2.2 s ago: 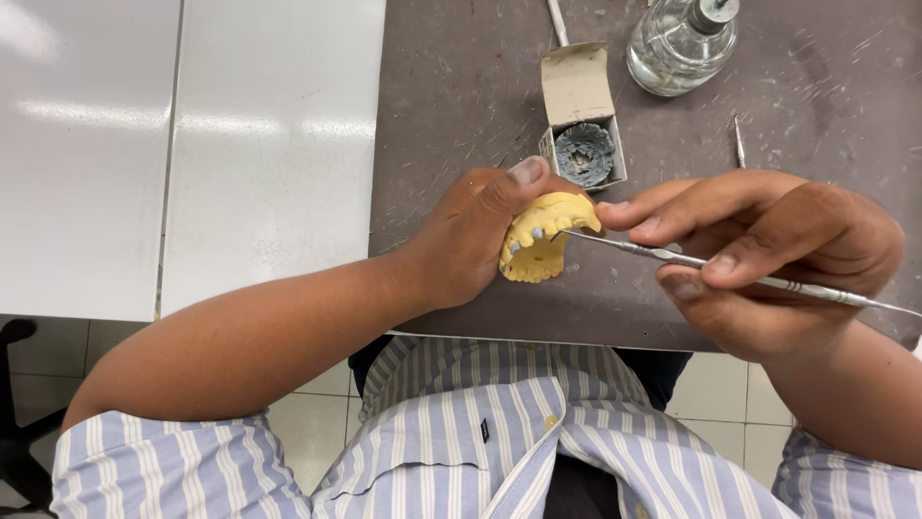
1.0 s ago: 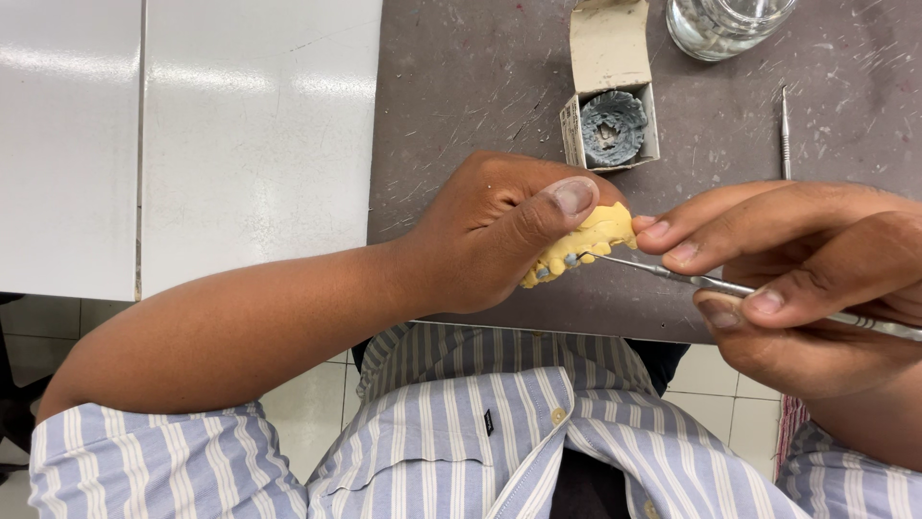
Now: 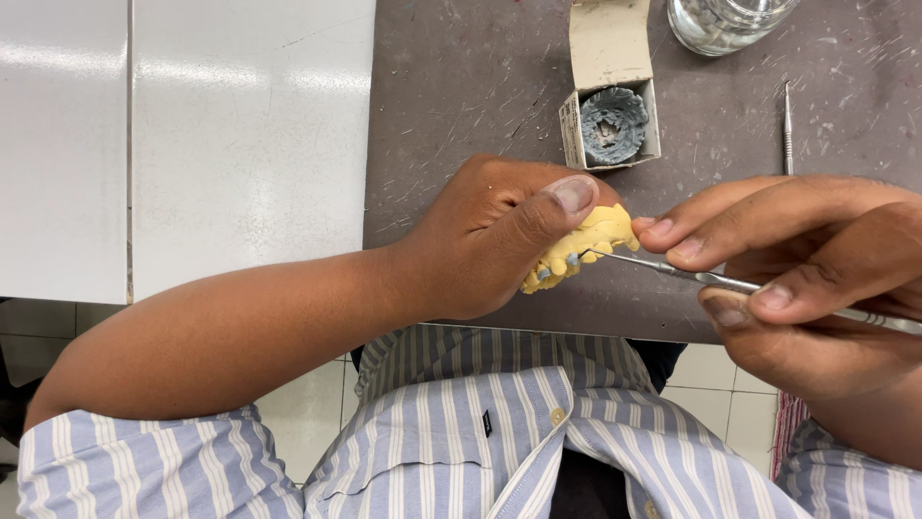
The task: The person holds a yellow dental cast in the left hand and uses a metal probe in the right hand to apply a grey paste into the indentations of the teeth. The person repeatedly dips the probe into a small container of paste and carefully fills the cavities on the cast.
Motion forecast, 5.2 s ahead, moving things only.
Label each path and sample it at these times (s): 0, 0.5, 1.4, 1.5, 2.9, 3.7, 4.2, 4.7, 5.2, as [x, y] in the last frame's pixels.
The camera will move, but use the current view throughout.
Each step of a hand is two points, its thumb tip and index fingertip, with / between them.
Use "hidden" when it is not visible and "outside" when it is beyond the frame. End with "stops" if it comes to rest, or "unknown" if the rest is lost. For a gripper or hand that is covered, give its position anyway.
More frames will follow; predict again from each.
yellow dental cast: [588, 241] [569, 230] [528, 164] [528, 164] [586, 224] [589, 235] stops
metal dental probe: [775, 294] [808, 235] [772, 116] [798, 110] [792, 277] [774, 285] [775, 286] stops
left hand: [584, 185]/[624, 230] [566, 154]/[617, 229] [502, 86]/[588, 95] [499, 89]/[586, 98] [582, 166]/[588, 215] [592, 187]/[583, 231] [594, 188]/[587, 233] stops
right hand: [712, 301]/[760, 294] [737, 226]/[778, 213] [670, 107]/[694, 110] [710, 99]/[738, 102] [749, 277]/[797, 276] [715, 288]/[760, 285] [718, 291]/[769, 284] [724, 282]/[773, 273] [728, 279]/[781, 270]

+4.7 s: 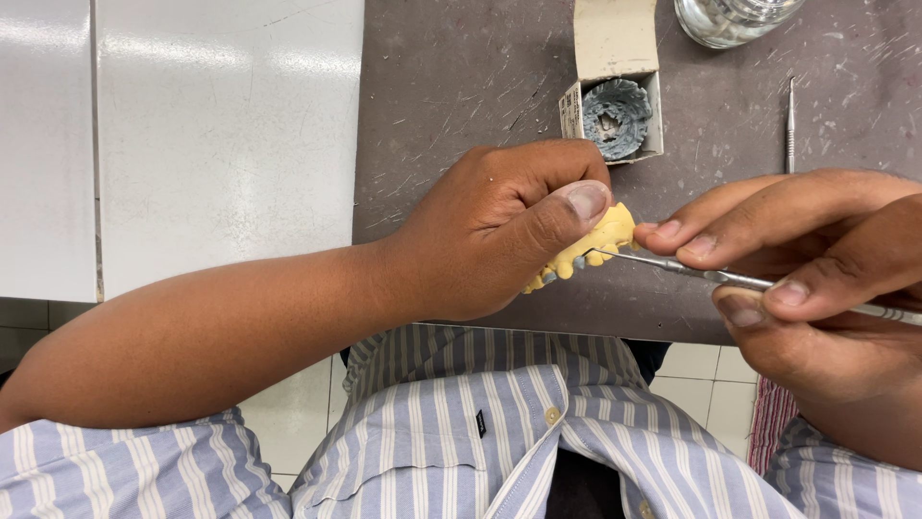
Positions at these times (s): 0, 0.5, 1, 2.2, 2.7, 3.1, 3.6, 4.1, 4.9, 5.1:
yellow dental cast: [592, 239] [592, 240] [592, 240] [537, 164] [540, 168] [542, 172] [553, 177] [585, 222] [591, 234] [591, 235]
metal dental probe: [785, 291] [787, 292] [786, 291] [782, 110] outside outside [884, 181] [811, 280] [788, 281] [786, 281]
left hand: [597, 190]/[590, 234] [598, 192]/[591, 236] [596, 192]/[593, 236] [526, 78]/[587, 94] [526, 85]/[589, 98] [527, 91]/[597, 127] [536, 99]/[591, 168] [598, 156]/[616, 219] [607, 184]/[613, 230] [607, 184]/[617, 230]
right hand: [726, 286]/[781, 280] [730, 282]/[789, 277] [736, 288]/[789, 284] [661, 111]/[698, 112] [872, 53]/[877, 66] [906, 52]/[888, 75] [914, 45]/[880, 59] [759, 281]/[809, 300] [729, 294]/[785, 286] [729, 293]/[785, 285]

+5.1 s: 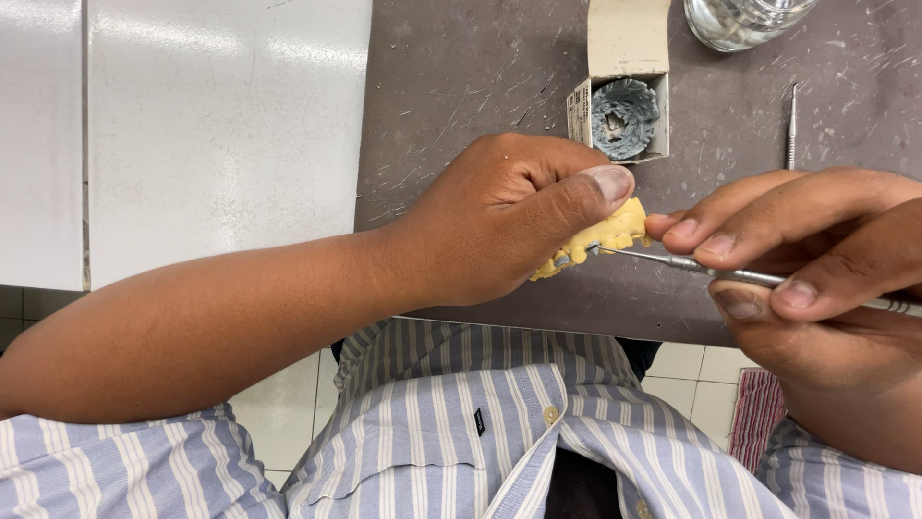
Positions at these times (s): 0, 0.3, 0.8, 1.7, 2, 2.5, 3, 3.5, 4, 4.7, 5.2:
yellow dental cast: [598, 234] [598, 235] [578, 191] [642, 107] [587, 42] [586, 46] [588, 64] [630, 103] [645, 128] [645, 134] [646, 136]
metal dental probe: [792, 284] [794, 288] [853, 215] [850, 110] [791, 105] [786, 117] outside outside outside [854, 230] [856, 227]
left hand: [618, 183]/[622, 230] [618, 183]/[622, 230] [560, 110]/[629, 162] [590, 173]/[571, 100] [549, 81]/[532, 41] [548, 79]/[537, 39] [552, 85]/[541, 52] [588, 134]/[574, 94] [594, 157]/[582, 118] [590, 163]/[582, 125] [589, 163]/[583, 126]
right hand: [733, 295]/[793, 288] [732, 291]/[793, 286] [830, 236]/[887, 227] [762, 94]/[803, 91] [672, 98]/[721, 102] [666, 102]/[705, 109] outside/[895, 57] [918, 41]/[894, 39] [893, 211]/outside [819, 233]/[848, 229] [826, 234]/[861, 224]

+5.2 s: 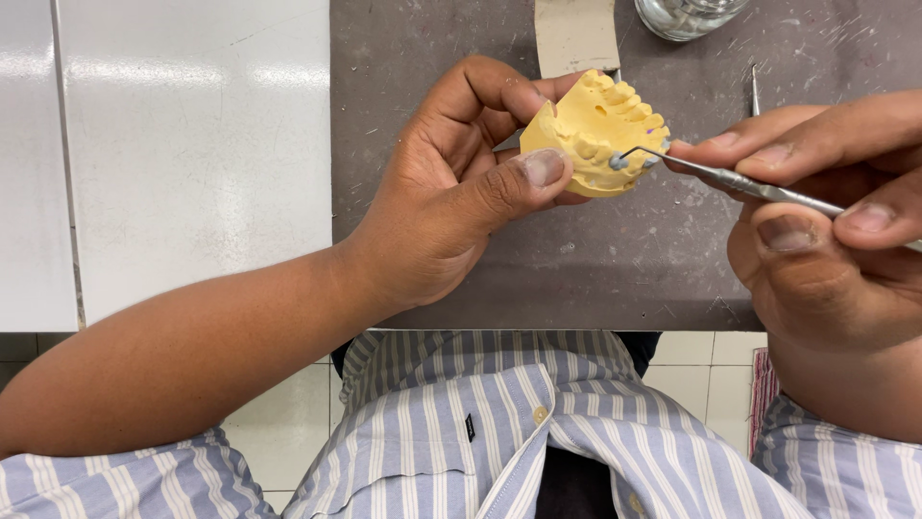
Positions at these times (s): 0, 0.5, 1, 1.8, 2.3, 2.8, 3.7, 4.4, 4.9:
yellow dental cast: [596, 134] [594, 137] [594, 138] [529, 63] [539, 80] [538, 85] [575, 123] [589, 137] [593, 143]
metal dental probe: [810, 203] [794, 210] [792, 212] [757, 117] [747, 89] [795, 69] [893, 27] [798, 190] [794, 200]
left hand: [543, 165]/[538, 129] [545, 158]/[536, 131] [543, 157]/[539, 130] [465, 84]/[479, 67] [485, 91]/[492, 74] [489, 96]/[487, 63] [525, 132]/[518, 110] [535, 157]/[534, 125] [545, 163]/[540, 128]
right hand: [784, 212]/[812, 201] [753, 205]/[797, 206] [750, 207]/[795, 204] [662, 110]/[711, 106] [626, 98]/[672, 97] [826, 26]/[846, 41] [839, 85]/[873, 64] [772, 206]/[823, 202] [769, 215]/[820, 219]

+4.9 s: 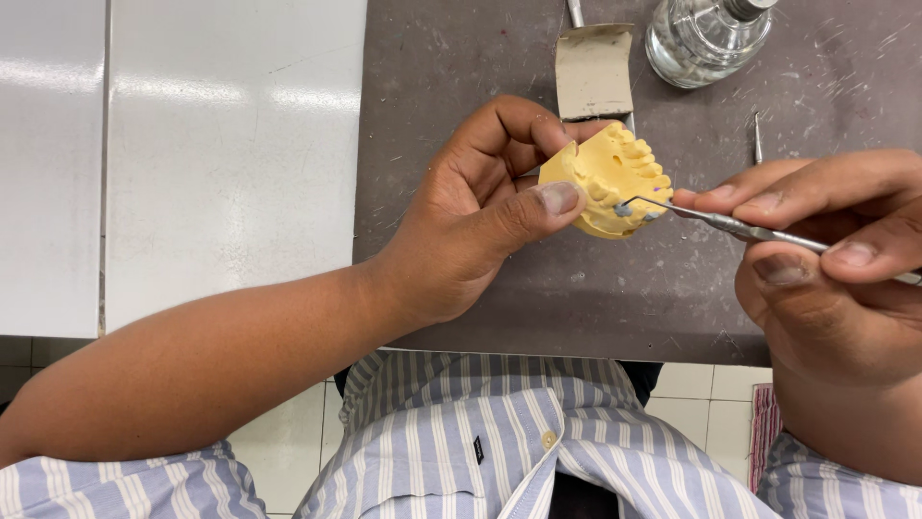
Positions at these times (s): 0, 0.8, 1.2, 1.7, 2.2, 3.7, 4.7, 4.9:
yellow dental cast: [609, 180] [612, 183] [610, 182] [577, 145] [556, 114] [572, 132] [597, 161] [598, 165]
metal dental probe: [800, 242] [807, 246] [807, 242] [799, 154] [750, 136] hidden [806, 216] [800, 218]
left hand: [564, 196]/[559, 163] [566, 200]/[562, 170] [568, 200]/[563, 167] [511, 169]/[511, 131] [512, 122]/[507, 105] [528, 143]/[522, 116] [551, 172]/[549, 150] [551, 179]/[549, 156]
right hand: [775, 254]/[825, 261] [783, 260]/[809, 262] [789, 262]/[836, 255] [710, 144]/[746, 145] [639, 136]/[680, 144] [876, 75]/[849, 74] [813, 228]/[810, 199] [800, 226]/[810, 202]

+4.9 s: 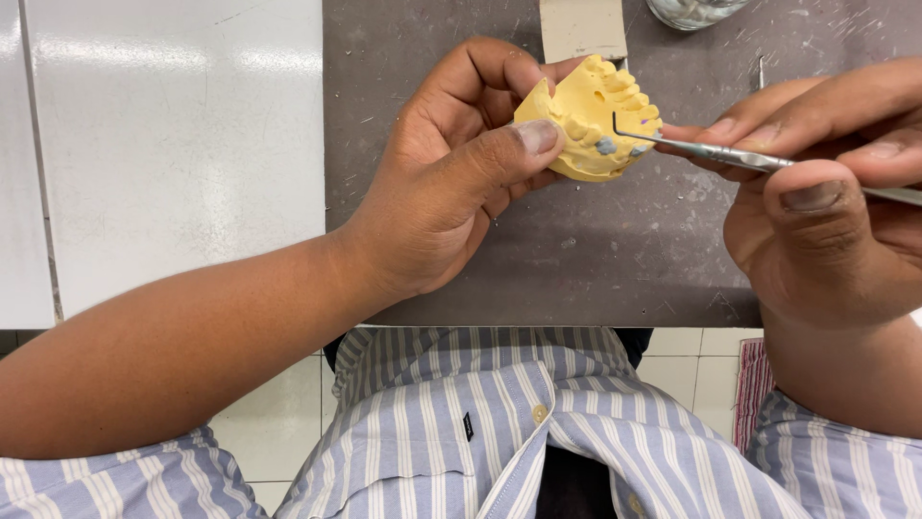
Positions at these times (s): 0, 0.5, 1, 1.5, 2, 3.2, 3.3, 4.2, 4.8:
yellow dental cast: [589, 120] [598, 129] [599, 130] [601, 132] [601, 132] [599, 133] [599, 132] [602, 136] [589, 155]
metal dental probe: [810, 172] [815, 164] [808, 155] [803, 165] [799, 170] [793, 174] [794, 173] [799, 176] [846, 63]
left hand: [537, 137]/[535, 111] [545, 140]/[544, 117] [547, 149]/[546, 122] [552, 158]/[546, 123] [552, 158]/[546, 123] [553, 161]/[545, 127] [553, 161]/[546, 127] [553, 160]/[549, 131] [536, 144]/[540, 123]
right hand: [809, 180]/[822, 153] [863, 172]/[790, 169] [868, 148]/[772, 162] [855, 157]/[779, 159] [853, 166]/[766, 169] [850, 165]/[778, 173] [845, 163]/[773, 180] [848, 171]/[767, 166] [863, 105]/[830, 84]

